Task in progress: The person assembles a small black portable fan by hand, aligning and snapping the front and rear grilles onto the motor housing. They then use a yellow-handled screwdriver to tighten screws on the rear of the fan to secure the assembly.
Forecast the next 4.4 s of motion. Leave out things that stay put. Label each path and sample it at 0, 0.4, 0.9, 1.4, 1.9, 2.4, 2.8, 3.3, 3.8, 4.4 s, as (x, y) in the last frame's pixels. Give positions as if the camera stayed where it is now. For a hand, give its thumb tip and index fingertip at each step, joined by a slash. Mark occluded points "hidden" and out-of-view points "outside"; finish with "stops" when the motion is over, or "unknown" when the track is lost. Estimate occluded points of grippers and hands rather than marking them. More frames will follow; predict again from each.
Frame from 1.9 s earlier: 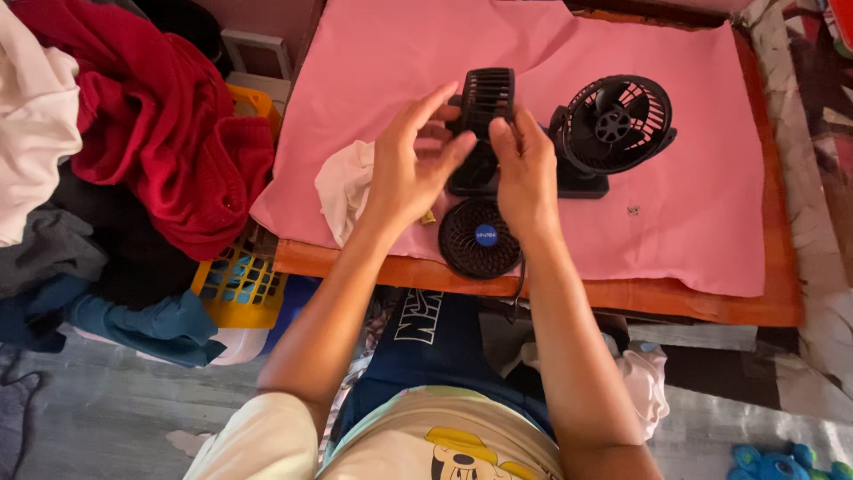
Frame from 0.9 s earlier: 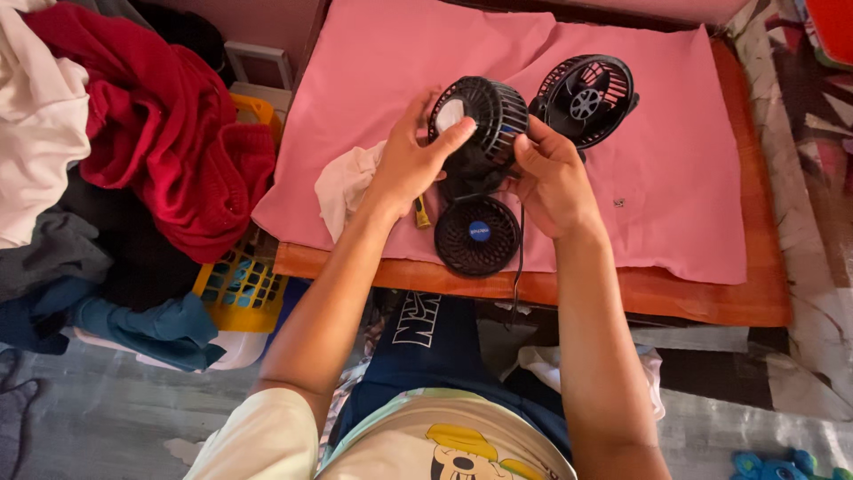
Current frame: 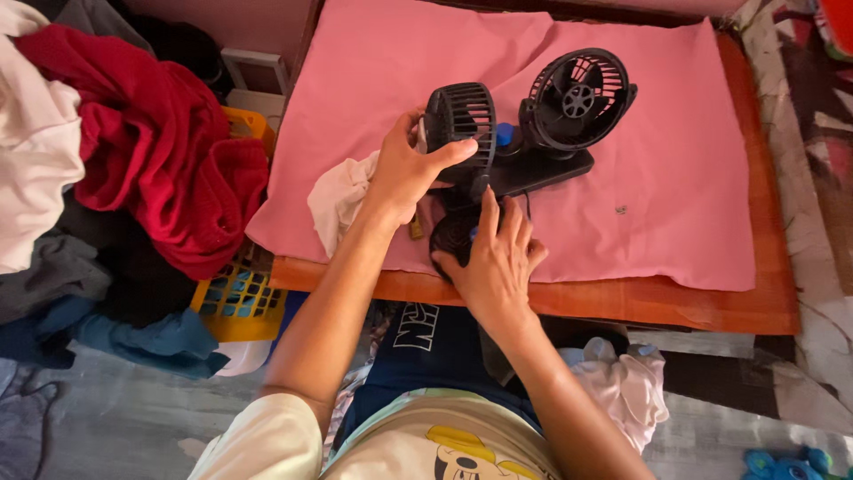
black dual-head portable fan: (520, 136) (519, 137) (528, 149) (528, 151) (529, 151) (528, 150) (541, 154) (519, 150) (535, 137) (535, 137)
black round grille with blue logo: (458, 240) (476, 237) (507, 147) (487, 148) (490, 147) (483, 145) (512, 139) (559, 137) (522, 158) (485, 186)
left hand: (467, 146)/(441, 114) (441, 141)/(450, 123) (446, 163)/(455, 129) (445, 169)/(453, 134) (442, 173)/(455, 141) (478, 194)/(441, 95) (461, 190)/(453, 103) (438, 167)/(456, 95) (479, 238)/(490, 166) (473, 235)/(479, 213)
right hand: (440, 260)/(493, 190) (454, 265)/(502, 186) (502, 158)/(534, 103) (483, 161)/(498, 111) (488, 160)/(506, 114) (478, 162)/(495, 117) (470, 164)/(530, 100) (551, 149)/(553, 125) (535, 168)/(517, 154) (478, 234)/(507, 173)

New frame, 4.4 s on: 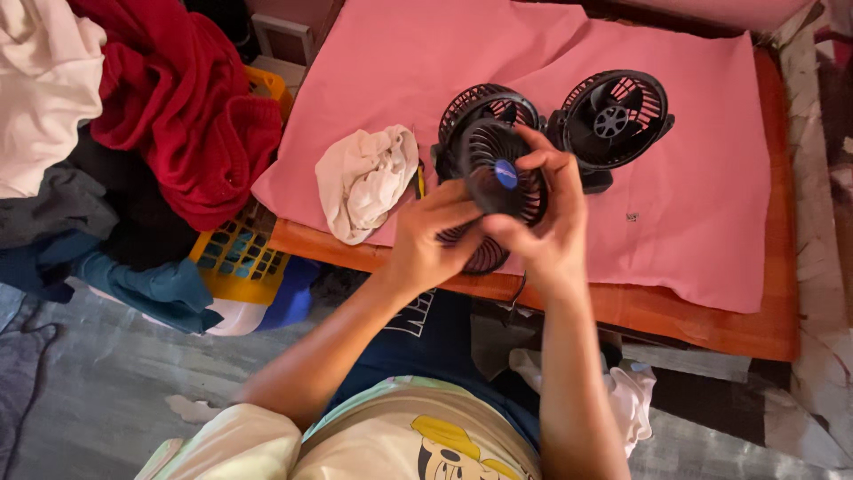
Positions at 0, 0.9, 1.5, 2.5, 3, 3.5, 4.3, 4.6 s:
black dual-head portable fan: (549, 136) (549, 136) (549, 136) (562, 122) (565, 130) (566, 128) (556, 139) (557, 136)
black round grille with blue logo: (501, 176) (524, 154) (503, 137) (518, 176) (512, 143) stops
left hand: (481, 226)/(491, 204) (488, 201)/(490, 166) (449, 109)/(454, 73) (459, 131)/(465, 93) (466, 131)/(468, 92) (470, 130)/(472, 95) (482, 157)/(462, 108) (491, 156)/(456, 111)
right hand: (488, 223)/(524, 166) (472, 201)/(557, 150) (461, 160)/(535, 88) (555, 224)/(560, 120) (473, 163)/(550, 95) (467, 161)/(542, 91) (512, 166)/(550, 127) (511, 149)/(525, 133)

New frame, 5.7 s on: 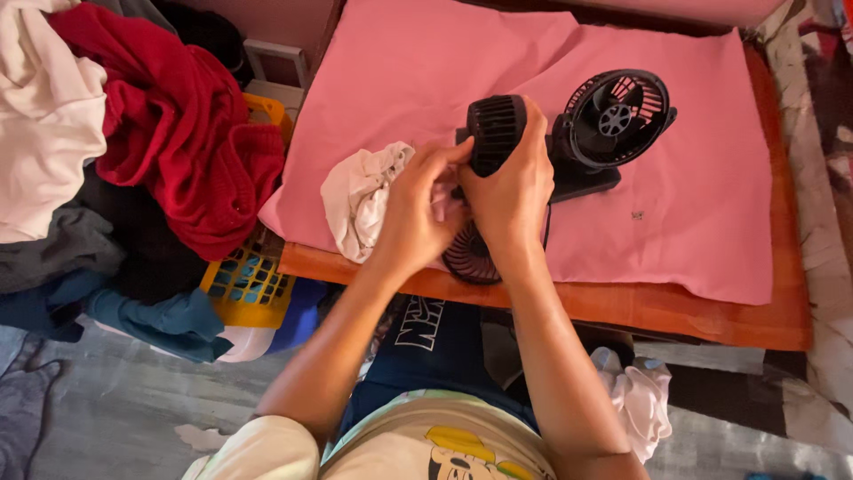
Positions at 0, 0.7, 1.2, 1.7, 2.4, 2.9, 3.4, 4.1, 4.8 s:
black dual-head portable fan: (557, 141) (542, 146) (567, 146) (573, 155) (579, 164) (588, 178) (606, 162) (594, 157) (598, 173)
black round grille with blue logo: (521, 131) (545, 137) (570, 143) hidden hidden hidden hidden hidden hidden
yellow-handled screwdriver: (434, 209) (434, 209) (434, 209) (434, 209) (434, 209) (434, 209) (434, 209) (532, 183) (747, 125)
pink cloth sheet: (526, 149) (526, 149) (526, 149) (526, 149) (526, 149) (509, 156) (537, 156) stops
left hand: (453, 208)/(469, 147) (505, 185)/(514, 109) (544, 208)/(540, 141) (582, 181)/(556, 168) (575, 172)/(568, 171) (589, 190)/(580, 186) (609, 193)/(600, 183) (601, 184)/(601, 171) (583, 213)/(591, 182)
right hand: (462, 157)/(520, 98) (502, 229)/(531, 128) (546, 225)/(583, 134) (600, 187)/(615, 146) (680, 217)/(687, 203) (754, 281)/(766, 257) (622, 205)/(623, 195) (432, 193)/(436, 183) (746, 138)/(765, 126)

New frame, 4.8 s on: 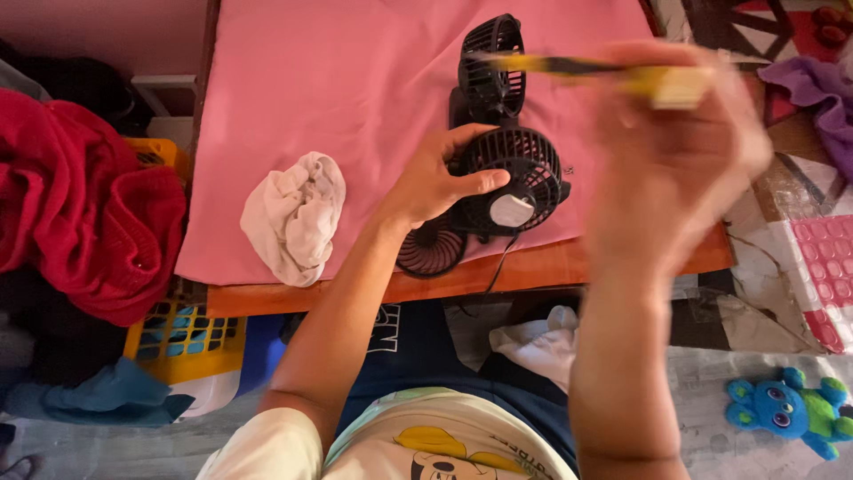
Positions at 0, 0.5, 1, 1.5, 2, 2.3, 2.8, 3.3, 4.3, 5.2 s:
yellow-handled screwdriver: (593, 72) (734, 166) (615, 170) (591, 168) (587, 169) (625, 150) (602, 135) (599, 129) (601, 142) (601, 140)
left hand: (496, 184)/(501, 148) (503, 186)/(509, 154) (499, 182)/(505, 151) (497, 175)/(501, 155) (495, 172)/(497, 153) (494, 172)/(494, 151) (495, 175)/(498, 153) (494, 174)/(497, 151) (498, 161)/(498, 165) (493, 170)/(492, 164)
right hand: (600, 84)/(617, 68) (746, 144)/(718, 146) (571, 176)/(578, 158) (572, 175)/(580, 169) (570, 172)/(580, 168) (575, 164)/(580, 158) (554, 164)/(561, 159) (554, 162)/(564, 158) (555, 161)/(560, 158) (552, 163)/(557, 160)

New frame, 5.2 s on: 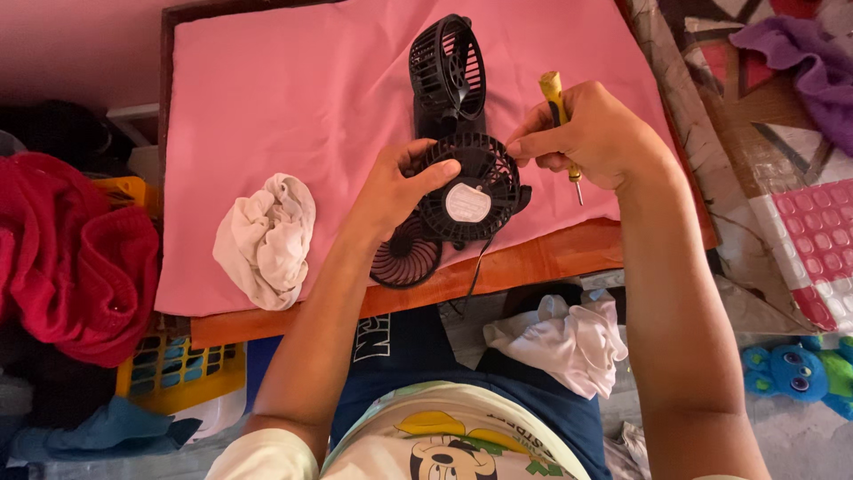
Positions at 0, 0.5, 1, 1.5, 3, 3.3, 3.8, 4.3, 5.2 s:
yellow-handled screwdriver: (561, 123) (560, 125) (560, 125) (567, 147) (617, 167) (620, 166) (642, 155) (627, 167) (628, 165)
right hand: (516, 151)/(521, 146) (516, 153)/(524, 146) (517, 152)/(519, 149) (550, 165)/(555, 154) (640, 151)/(626, 160) (644, 151)/(629, 160) (675, 141)/(655, 147) (649, 153)/(637, 163) (654, 149)/(640, 162)

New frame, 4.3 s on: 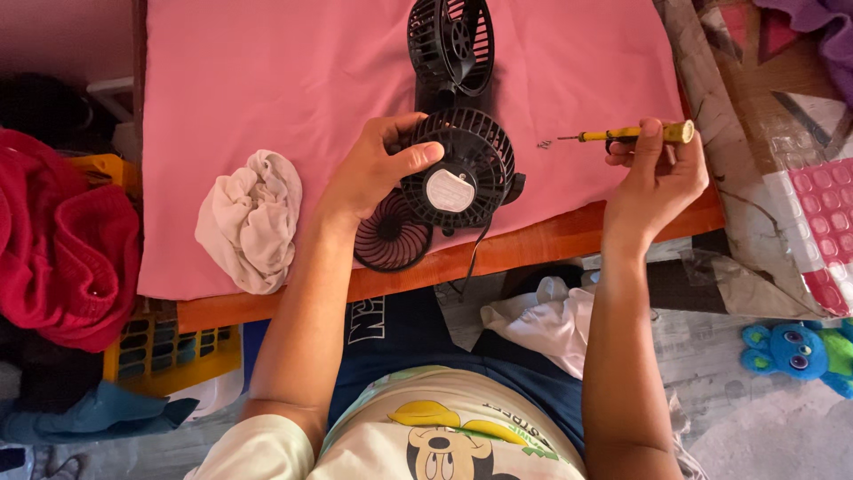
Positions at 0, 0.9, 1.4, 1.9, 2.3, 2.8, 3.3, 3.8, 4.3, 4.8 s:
yellow-handled screwdriver: (629, 135) (631, 133) (620, 143) (618, 143) (625, 140) (654, 125) (650, 132) (617, 138) (617, 136) (637, 127)
right hand: (654, 118)/(641, 130) (660, 114)/(644, 129) (649, 126)/(634, 139) (646, 125)/(632, 140) (650, 123)/(639, 136) (693, 116)/(669, 124) (693, 120)/(666, 132) (639, 119)/(629, 140) (638, 117)/(627, 136) (672, 105)/(650, 120)

